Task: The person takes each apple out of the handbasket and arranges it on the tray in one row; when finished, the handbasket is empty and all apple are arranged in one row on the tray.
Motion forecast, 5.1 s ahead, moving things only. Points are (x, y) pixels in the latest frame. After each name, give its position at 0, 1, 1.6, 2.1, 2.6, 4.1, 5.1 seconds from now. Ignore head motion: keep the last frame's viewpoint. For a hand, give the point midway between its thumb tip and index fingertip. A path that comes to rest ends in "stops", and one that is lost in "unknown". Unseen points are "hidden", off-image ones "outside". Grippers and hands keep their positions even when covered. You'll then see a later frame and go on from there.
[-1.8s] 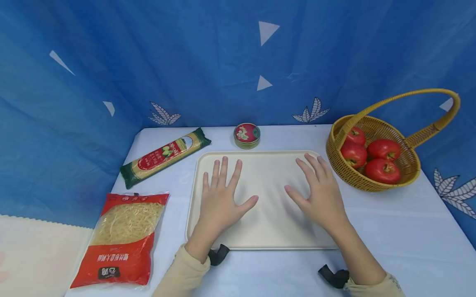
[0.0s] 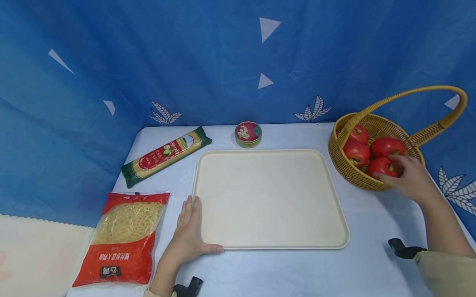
red apple: (383, 168) (381, 167) (382, 166) (392, 158) (386, 154) (252, 165) (214, 173)
right hand: (386, 166) (382, 166) (383, 162) (394, 153) (382, 149) (245, 165) (207, 174)

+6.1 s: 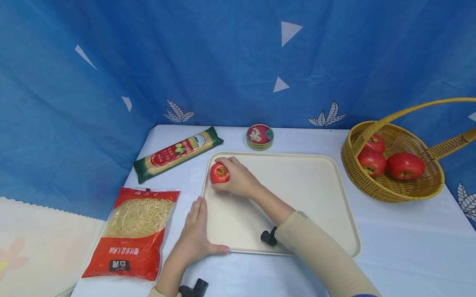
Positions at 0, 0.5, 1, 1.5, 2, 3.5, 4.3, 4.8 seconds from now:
right hand: (213, 174) (206, 177) (209, 175) (255, 173) (362, 170) (405, 164) (407, 163) (410, 163)

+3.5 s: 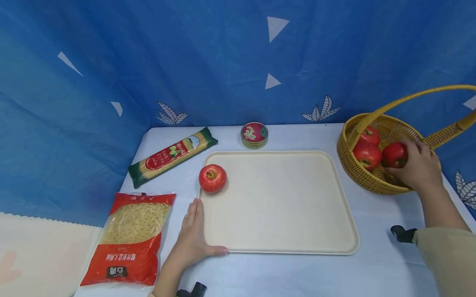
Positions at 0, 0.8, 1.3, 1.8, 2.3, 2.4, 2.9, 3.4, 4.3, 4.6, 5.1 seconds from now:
red apple: (396, 155) (396, 154) (397, 154) (416, 154) (383, 161) (372, 163) (311, 170) (267, 173) (248, 177) stops
right hand: (400, 155) (402, 155) (405, 154) (424, 153) (385, 158) (373, 161) (309, 170) (265, 174) (245, 179) (243, 177) (244, 175)

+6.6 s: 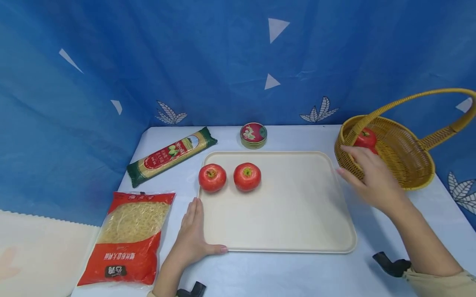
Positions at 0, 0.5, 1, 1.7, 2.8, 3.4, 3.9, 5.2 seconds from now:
red apple: (365, 157) (365, 157) (363, 157) (362, 157) (392, 159) (345, 168) (309, 171) (282, 178)
right hand: (341, 158) (374, 155) (363, 159) (359, 158) (393, 158) (343, 169) (306, 173) (279, 176)

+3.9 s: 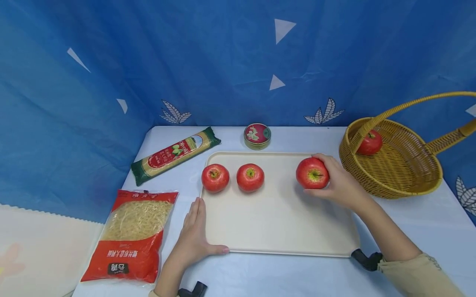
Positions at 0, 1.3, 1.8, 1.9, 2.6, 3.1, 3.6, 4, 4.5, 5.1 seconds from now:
red apple: (313, 173) (285, 180) stops
right hand: (309, 175) (282, 178) (286, 176) (290, 176) (362, 160) (384, 140) (376, 135) (374, 135) (372, 135) (371, 141)

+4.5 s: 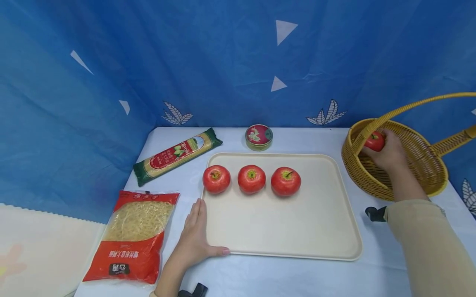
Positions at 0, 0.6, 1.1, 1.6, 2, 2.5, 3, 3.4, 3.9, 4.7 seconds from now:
red apple: (374, 141) (373, 144) (374, 149) (391, 154) (398, 156) (375, 164) (338, 179) (327, 182) (323, 183) (321, 182)
right hand: (375, 137) (374, 142) (378, 147) (395, 149) (402, 149) (375, 159) (336, 177) (325, 180) (322, 181) (321, 178)

